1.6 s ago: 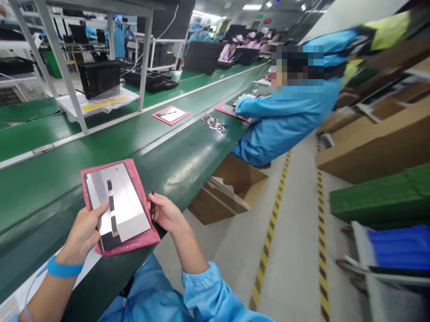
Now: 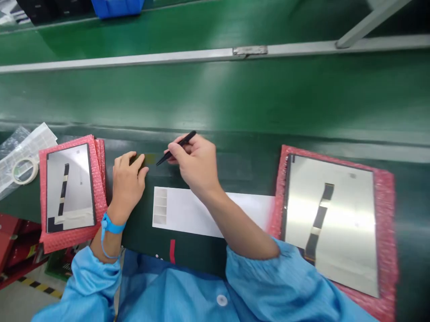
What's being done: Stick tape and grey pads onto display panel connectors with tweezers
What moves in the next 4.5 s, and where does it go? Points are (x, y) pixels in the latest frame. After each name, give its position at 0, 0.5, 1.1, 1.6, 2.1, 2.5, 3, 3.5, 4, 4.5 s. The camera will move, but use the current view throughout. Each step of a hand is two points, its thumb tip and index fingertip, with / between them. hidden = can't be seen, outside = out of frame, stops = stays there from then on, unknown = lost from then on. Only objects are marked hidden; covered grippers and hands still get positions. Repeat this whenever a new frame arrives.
black tweezers: (177, 148) (174, 145) (174, 143) (172, 144) (388, 174) outside outside outside outside outside
small yellow tape piece: hidden (153, 159) (153, 159) (153, 160) (305, 195) (350, 252) (340, 250) (341, 250) (334, 249) (331, 247)
left hand: (143, 166)/(144, 155) (147, 169)/(148, 157) (148, 170)/(149, 158) (147, 169)/(149, 158) (151, 158)/(152, 146) (315, 263)/(339, 257) (310, 263)/(342, 254) (308, 263)/(345, 256) (308, 261)/(329, 250) (309, 260)/(334, 250)
right hand: (170, 142)/(175, 145) (166, 142)/(170, 145) (167, 142)/(169, 142) (163, 139)/(168, 143) (394, 160)/(368, 171) outside/(416, 235) (408, 227)/outside (419, 225)/outside (407, 226)/outside (416, 223)/outside

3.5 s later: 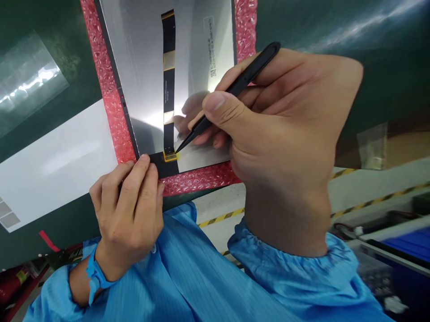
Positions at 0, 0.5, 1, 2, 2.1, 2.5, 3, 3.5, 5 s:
black tweezers: (228, 96) (230, 96) (231, 95) (241, 101) (234, 108) outside outside outside (197, 109)
small grey pad: hidden hidden hidden hidden hidden hidden (29, 209) (11, 211) (171, 158)
left hand: (153, 189)/(163, 168) (155, 185)/(156, 167) (154, 184)/(158, 166) (140, 193)/(143, 167) (104, 208)/(105, 185) (40, 216)/(12, 198) (54, 214)/(11, 196) (43, 213)/(1, 195) (147, 180)/(146, 158)
right hand: (189, 87)/(209, 101) (191, 94)/(209, 99) (186, 86)/(208, 103) (228, 79)/(243, 99) (215, 86)/(237, 102) outside outside outside (163, 108)/(193, 100)

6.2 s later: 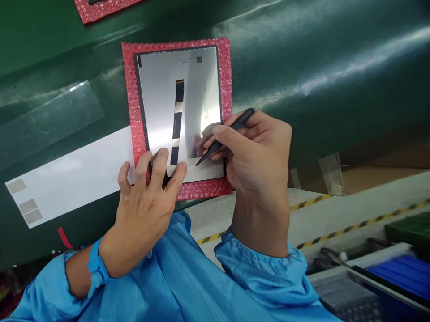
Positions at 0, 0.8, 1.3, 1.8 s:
display panel on red bubble wrap: (180, 116) (160, 148) (108, 169) (17, 207)
small grey pad: (176, 170) hidden hidden (1, 301)
left hand: (155, 189)/(181, 167) (170, 186)/(130, 156) unknown

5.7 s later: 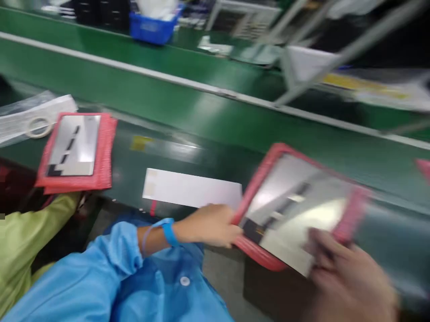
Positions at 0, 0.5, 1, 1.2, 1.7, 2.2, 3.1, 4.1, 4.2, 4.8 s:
black tweezers: hidden (306, 222) (292, 209) (234, 185) (189, 151) (176, 130) (177, 130) (307, 192) (299, 199) (291, 202)
display panel on red bubble wrap: (299, 212) (263, 194) (256, 194) stops
small yellow tape piece: hidden hidden hidden hidden (156, 137) (156, 137) (158, 142) (272, 197) (267, 205) (261, 210)
left hand: (246, 235)/(241, 241) (181, 183)/(185, 177) (209, 203)/(210, 197) (210, 209)/(209, 212) (164, 167)/(164, 172) (152, 149)/(154, 141) (154, 154)/(153, 144) (194, 172)/(204, 163) (221, 196)/(232, 190) (236, 217)/(247, 208)

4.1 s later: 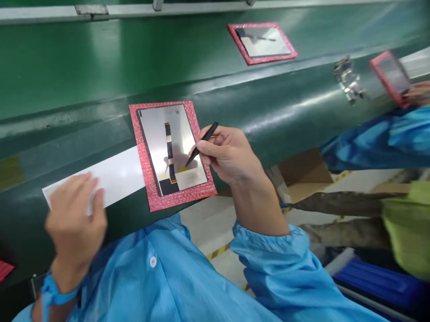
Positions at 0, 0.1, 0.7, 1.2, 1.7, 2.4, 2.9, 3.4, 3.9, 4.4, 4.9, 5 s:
black tweezers: (202, 143) (201, 151) (198, 154) (199, 152) (200, 152) (208, 151) (209, 153) (174, 162) (80, 199) (78, 201) (142, 167) (183, 154)
small yellow tape piece: (181, 168) (183, 176) (183, 178) (184, 178) (184, 177) (181, 179) (178, 185) (175, 191) (175, 191) (175, 191) (175, 191) hidden
small grey pad: hidden hidden hidden hidden hidden hidden hidden hidden (76, 227) (76, 227) (131, 198) (169, 181)
left hand: (100, 195)/(100, 178) (143, 198)/(148, 185) (171, 196)/(173, 184) (171, 196)/(173, 184) (172, 196)/(177, 183) (171, 196)/(177, 180) (181, 199)/(181, 179) (89, 224)/(85, 206) (83, 230)/(70, 209) (84, 229)/(71, 209) (73, 232)/(60, 205) (67, 222)/(56, 200)
right hand: (190, 144)/(200, 143) (192, 151)/(201, 150) (184, 158)/(194, 156) (187, 158)/(195, 158) (187, 157)/(197, 157) (189, 154)/(208, 154) (194, 151)/(207, 153) (153, 168)/(166, 163) (71, 208)/(78, 201) (72, 207)/(75, 202) (129, 171)/(145, 164) (167, 159)/(178, 153)

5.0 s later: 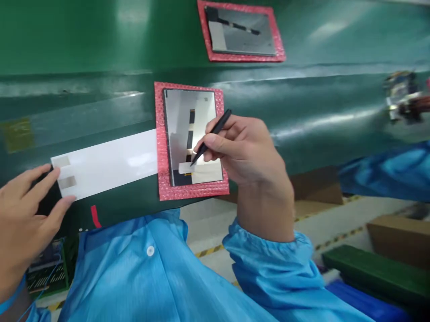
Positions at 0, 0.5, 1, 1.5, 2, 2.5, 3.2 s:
black tweezers: (211, 138) (214, 145) (213, 143) (213, 143) (215, 143) (225, 143) (223, 148)
small grey pad: (186, 167) (195, 173) (194, 171) (195, 171) (193, 173) (190, 172) hidden
left hand: (71, 193)/(61, 170) (179, 186)/(183, 174) (177, 187)/(185, 174) (177, 186)/(188, 173) (177, 185)/(187, 172) (177, 186)/(196, 170) (203, 190)/(197, 163)
right hand: (193, 140)/(203, 138) (199, 148)/(210, 143) (195, 145)/(208, 145) (194, 143)/(208, 145) (193, 149)/(212, 145) (208, 145)/(223, 143) (217, 140)/(224, 142)

